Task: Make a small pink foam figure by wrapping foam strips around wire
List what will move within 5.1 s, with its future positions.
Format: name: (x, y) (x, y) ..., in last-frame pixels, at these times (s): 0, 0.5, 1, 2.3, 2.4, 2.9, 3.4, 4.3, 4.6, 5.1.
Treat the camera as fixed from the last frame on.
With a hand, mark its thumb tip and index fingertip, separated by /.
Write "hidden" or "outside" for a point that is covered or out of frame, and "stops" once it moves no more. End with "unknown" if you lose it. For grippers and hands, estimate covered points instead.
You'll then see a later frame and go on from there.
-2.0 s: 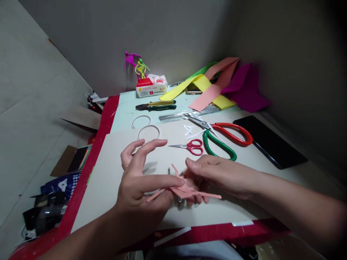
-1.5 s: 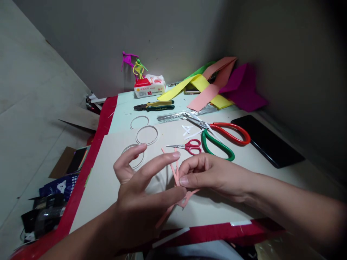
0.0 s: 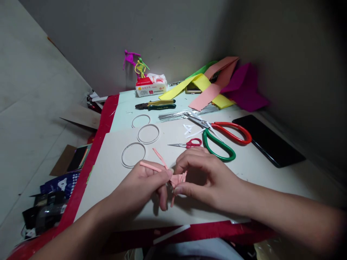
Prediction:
pink foam figure: (176, 179) (175, 178) (172, 177) (175, 178) (175, 180) (174, 180) (172, 179) (169, 175) (148, 156) (131, 141)
left hand: (175, 170)/(172, 211) (174, 168)/(177, 204) (173, 165)/(176, 205) (174, 166)/(178, 207) (174, 166)/(178, 208) (174, 167)/(177, 207) (176, 167)/(179, 208) (167, 163)/(153, 198) (146, 150)/(131, 178) (127, 136)/(124, 148)
right hand: (173, 184)/(178, 179) (185, 185)/(176, 191) (187, 174)/(180, 177) (185, 176)/(182, 179) (186, 175)/(181, 178) (185, 177)/(181, 179) (186, 184)/(181, 188) (192, 154)/(187, 154) (178, 149)/(174, 150) (153, 145)/(149, 145)

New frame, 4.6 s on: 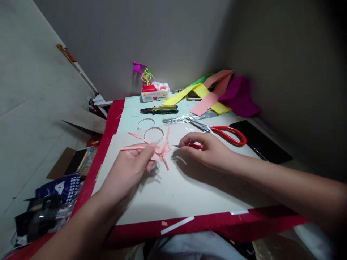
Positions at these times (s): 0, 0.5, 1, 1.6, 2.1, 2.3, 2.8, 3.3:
pink foam figure: (160, 151) (145, 138) (142, 135) (172, 177) (176, 177) (176, 175) (178, 178) (180, 180)
thin roll of white tape: (142, 153) (139, 154) (149, 159) (179, 150) (180, 157) (180, 155) (180, 156) (185, 159)
left hand: (158, 146)/(147, 168) (142, 134)/(139, 144) (139, 131)/(143, 128) (172, 168)/(176, 185) (178, 171)/(180, 187) (175, 169)/(176, 187) (177, 174)/(180, 189) (182, 172)/(183, 192)
right hand: (183, 147)/(180, 148) (160, 145)/(155, 145) (163, 162)/(159, 164) (187, 154)/(184, 154) (184, 157)/(180, 152) (183, 155)/(181, 151) (188, 156)/(180, 154) (189, 157)/(188, 162)

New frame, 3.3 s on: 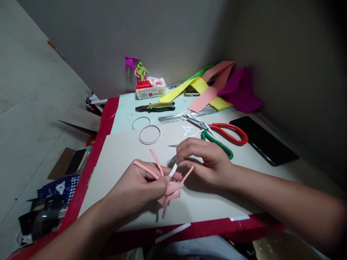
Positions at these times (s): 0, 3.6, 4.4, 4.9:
pink foam figure: (172, 188) hidden (163, 170) (167, 174)
thin roll of white tape: (176, 166) (172, 159) stops
short white tape strip: (173, 170) hidden (163, 167) hidden
right hand: (182, 162)/(181, 168) (166, 155)/(156, 158) (178, 174)/(165, 174) (173, 163)/(173, 170)

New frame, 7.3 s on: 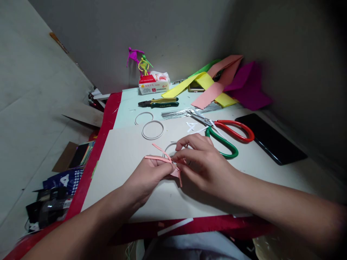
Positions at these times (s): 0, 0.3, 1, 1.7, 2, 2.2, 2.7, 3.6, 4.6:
pink foam figure: (174, 168) (175, 168) (177, 169) (172, 159) (173, 164) (172, 160) (174, 156) (183, 168) (175, 167)
short white tape strip: (170, 160) (171, 160) (171, 158) (171, 156) (172, 161) (171, 158) (173, 154) (183, 166) (173, 167)
left hand: (177, 170)/(179, 179) (176, 170)/(180, 180) (182, 172)/(186, 181) (180, 164)/(177, 174) (180, 167)/(179, 176) (178, 163)/(178, 171) (178, 159)/(180, 164) (175, 166)/(186, 173) (177, 171)/(184, 179)
right hand: (184, 163)/(173, 162) (185, 164)/(173, 162) (179, 165)/(176, 169) (181, 157)/(178, 158) (180, 159)/(174, 162) (181, 156)/(174, 146) (176, 151)/(179, 158) (180, 156)/(180, 164) (181, 167)/(180, 168)

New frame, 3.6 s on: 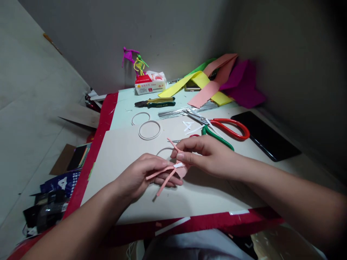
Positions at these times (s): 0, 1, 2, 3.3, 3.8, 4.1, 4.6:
pink foam figure: (179, 168) (171, 166) (170, 158) stops
short white tape strip: (179, 165) (169, 166) (169, 161) stops
left hand: (171, 165)/(182, 172) (173, 170)/(180, 178) (166, 167)/(177, 168) (170, 163)/(174, 179) stops
right hand: (175, 155)/(175, 163) (177, 166)/(176, 167) (172, 165)/(173, 170) (174, 160)/(175, 171) (175, 160)/(176, 172) (175, 160)/(177, 172) (177, 163)/(178, 172)

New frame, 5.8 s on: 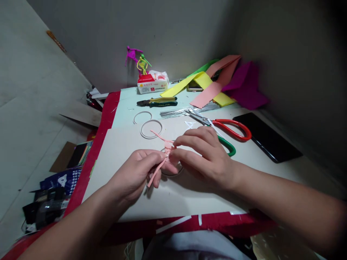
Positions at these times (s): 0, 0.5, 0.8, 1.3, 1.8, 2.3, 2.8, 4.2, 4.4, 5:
pink foam figure: (169, 154) (171, 157) (173, 157) (174, 155) (177, 156) (178, 157) (177, 154) (172, 154) (173, 154) (173, 151)
left hand: (166, 157)/(176, 171) (169, 163)/(167, 180) (172, 160)/(178, 178) (174, 161)/(179, 179) (174, 166)/(179, 181) (173, 168)/(176, 180) (174, 163)/(177, 177) (171, 160)/(175, 170) (175, 160)/(179, 173) (171, 159)/(176, 168)
right hand: (179, 157)/(173, 155) (179, 165)/(176, 166) (178, 160)/(177, 160) (177, 157)/(178, 157) (177, 155)/(181, 152) (177, 161)/(171, 147) (176, 157)/(171, 143) (178, 154)/(177, 154) (180, 152)/(178, 153) (185, 139)/(181, 144)

